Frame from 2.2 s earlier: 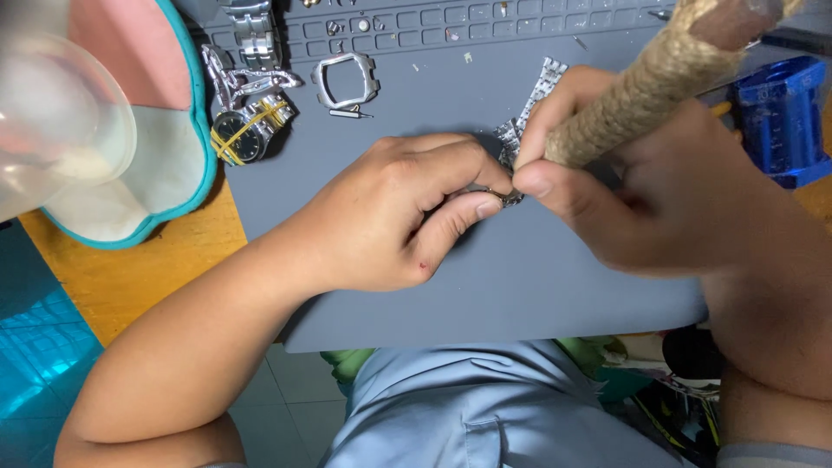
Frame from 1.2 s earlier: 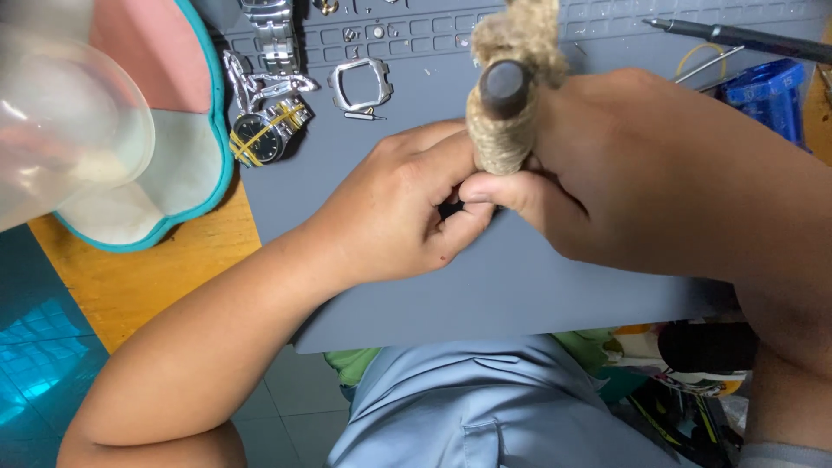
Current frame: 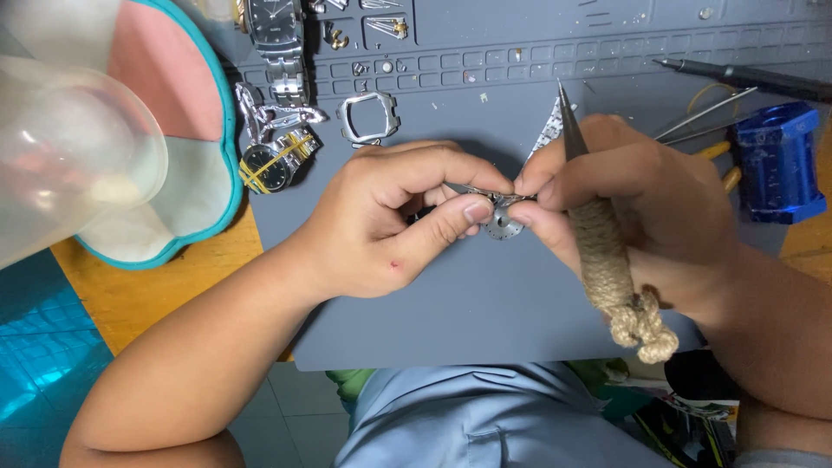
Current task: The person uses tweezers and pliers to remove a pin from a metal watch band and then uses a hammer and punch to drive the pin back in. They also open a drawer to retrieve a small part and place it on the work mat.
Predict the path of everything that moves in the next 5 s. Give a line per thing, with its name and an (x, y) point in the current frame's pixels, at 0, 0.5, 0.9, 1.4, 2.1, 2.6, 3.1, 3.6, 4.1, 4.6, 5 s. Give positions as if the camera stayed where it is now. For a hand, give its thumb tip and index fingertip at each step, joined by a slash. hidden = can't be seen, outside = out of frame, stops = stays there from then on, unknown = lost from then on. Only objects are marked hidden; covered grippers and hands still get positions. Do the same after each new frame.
twine-wrapped metal awl: (598, 237) (603, 237) (620, 238) (610, 271) (699, 174) (693, 112) (607, 182) stops
small metal watch clasp piece: (476, 192) (483, 191) (480, 185) (509, 149) (514, 150) (500, 145) (504, 145) (502, 142) (483, 130) (486, 137) (487, 149)
short metal watch band segment: (523, 198) (528, 193) (521, 183) (543, 201) (569, 221) stops
steel tweezers: (707, 114) (707, 114) (707, 114) (707, 114) (707, 114) (707, 114) (707, 114) (740, 20) (670, 61) (695, 58) outside
left hand: (484, 207)/(505, 194) (493, 204)/(509, 189) (482, 195)/(495, 171) (479, 162)/(502, 136) (478, 171)/(499, 124) (472, 159)/(503, 138) (475, 157)/(505, 140) (478, 160)/(508, 138) (468, 156)/(500, 113) (473, 160)/(505, 112) (475, 165)/(507, 122)
right hand: (519, 216)/(555, 194) (523, 206)/(555, 181) (552, 210)/(585, 188) (589, 233)/(584, 222) (662, 118)/(697, 93) (667, 75)/(684, 58) (648, 167)/(632, 91) (729, 17)/outside (622, 62)/(685, 43) (646, 47)/(694, 63) outside

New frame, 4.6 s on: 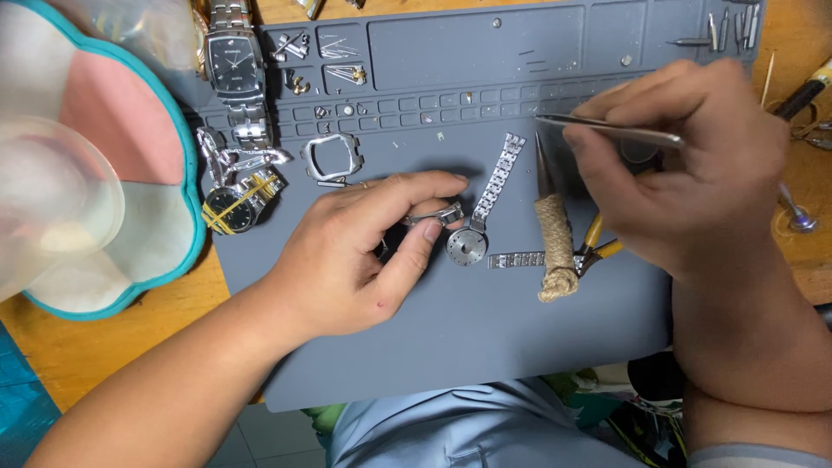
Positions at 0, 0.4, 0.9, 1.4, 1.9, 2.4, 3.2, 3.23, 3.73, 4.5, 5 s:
small metal watch clasp piece: (441, 214) (443, 223) (452, 257) (451, 396) hidden hidden hidden hidden hidden hidden hidden
steel tweezers: (611, 129) (630, 65) (669, 202) (702, 314) (619, 230) (650, 176) stops
yellow weekly pill organizer: hidden hidden hidden hidden hidden (289, 389) (285, 375) (291, 375) (292, 362) (319, 361) (327, 365)
left hand: (433, 224)/(458, 181) (435, 228)/(460, 189) (424, 239)/(465, 232) outside (409, 399)/(425, 383) outside/(375, 451) (285, 438)/(267, 416) (285, 433)/(266, 411) (347, 372)/(322, 361) (332, 404)/(303, 359) (325, 373)/(304, 367)
right hand: (572, 118)/(610, 133) (600, 58)/(648, 58) (717, 28)/(730, 60) (706, 447)/(725, 406) (615, 370)/(586, 359) outside (357, 402)/(332, 375) (356, 402)/(332, 373) (364, 373)/(363, 343) (379, 348)/(390, 335) (385, 362)/(375, 330)

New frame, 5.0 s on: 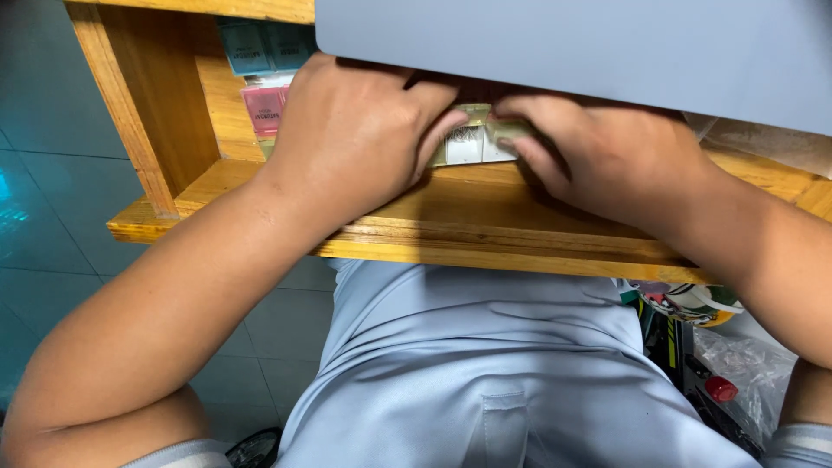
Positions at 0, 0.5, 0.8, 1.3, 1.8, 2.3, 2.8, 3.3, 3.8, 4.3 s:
steel tweezers: outside outside outside (804, 146) (535, 176) (529, 157) (572, 133) (565, 130) (574, 154) (447, 145)
yellow weekly pill organizer: (422, 148) (449, 153) (453, 155) (436, 139) (428, 124) (416, 138) (418, 135) (434, 124) (415, 135) (413, 142)
left hand: (462, 105)/(436, 89) (469, 124)/(432, 121) (473, 122)/(436, 125) (453, 104)/(417, 98) (433, 96)/(432, 104) (434, 104)/(401, 106) (419, 173)/(426, 86) (427, 103)/(413, 101) (433, 93)/(423, 88) (432, 100)/(407, 86)
right hand: (515, 145)/(511, 102) outside outside outside/(797, 168) (527, 178)/(514, 167) (512, 171)/(512, 155) (540, 144)/(553, 114) (546, 135)/(551, 110) (530, 165)/(557, 145) (423, 160)/(450, 155)

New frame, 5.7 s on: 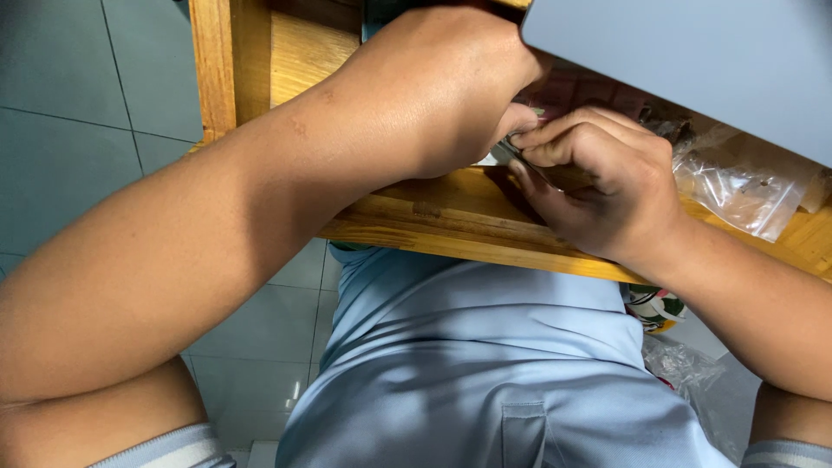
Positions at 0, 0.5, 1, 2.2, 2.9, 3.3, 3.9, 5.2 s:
steel tweezers: (517, 156) (526, 150) (528, 152) outside outside outside outside outside
wooden desk drawer: (507, 224) (507, 224) (507, 224) (637, 196) (687, 194) stops
yellow weekly pill organizer: (489, 155) (495, 153) (493, 153) outside hidden hidden hidden hidden
left hand: (532, 117)/(515, 100) (531, 123)/(509, 99) (528, 119)/(513, 95) outside outside outside outside outside
right hand: (509, 161)/(534, 162) (521, 157)/(545, 161) (519, 151)/(543, 160) outside outside outside outside outside

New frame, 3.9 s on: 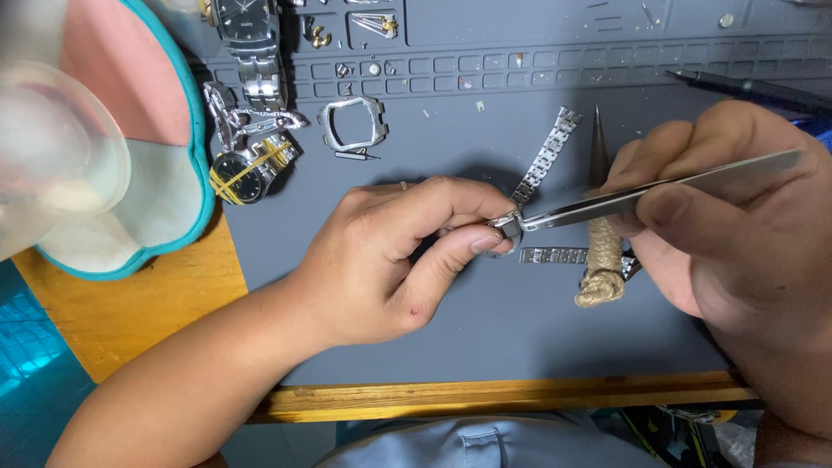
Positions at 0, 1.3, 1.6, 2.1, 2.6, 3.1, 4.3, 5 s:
small metal watch clasp piece: (502, 221) (501, 218) (501, 217) (503, 216) (446, 200) (384, 180) (457, 210) (465, 211)
steel tweezers: (660, 190) (660, 185) (659, 185) (662, 184) (646, 174) (588, 193) (737, 50) (731, 52)
tiny metal watch pin part: (526, 226) (529, 221) (529, 221) (531, 219) (515, 178) (483, 186) (634, 28) (634, 28)
left hand: (489, 236)/(509, 217) (485, 231)/(506, 213) (485, 231)/(506, 213) (484, 227)/(505, 215) (444, 203)/(453, 188) (375, 170)/(373, 184) (444, 208)/(456, 191) (449, 209)/(461, 191)
right hand: (644, 203)/(673, 186) (640, 196)/(669, 183) (641, 196)/(666, 188) (643, 196)/(673, 177) (612, 172)/(663, 169) (555, 186)/(596, 188) (718, 23)/(721, 64) (704, 29)/(742, 51)

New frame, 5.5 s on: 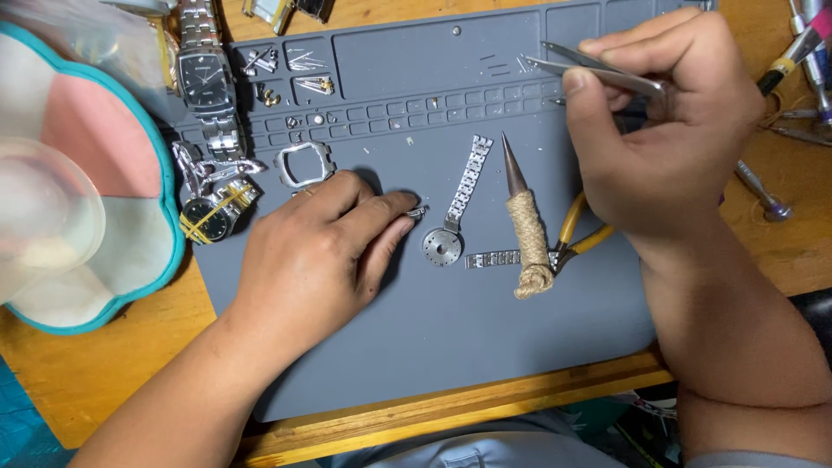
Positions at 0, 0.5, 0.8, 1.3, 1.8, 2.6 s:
steel tweezers: (601, 72) (591, 73) (603, 65) (606, 63) (607, 61) (639, 53)
right hand: (580, 62)/(609, 65) (572, 64)/(600, 67) (583, 53)/(605, 62) (589, 51)/(608, 61) (592, 49)/(617, 62) (623, 41)/(658, 43)

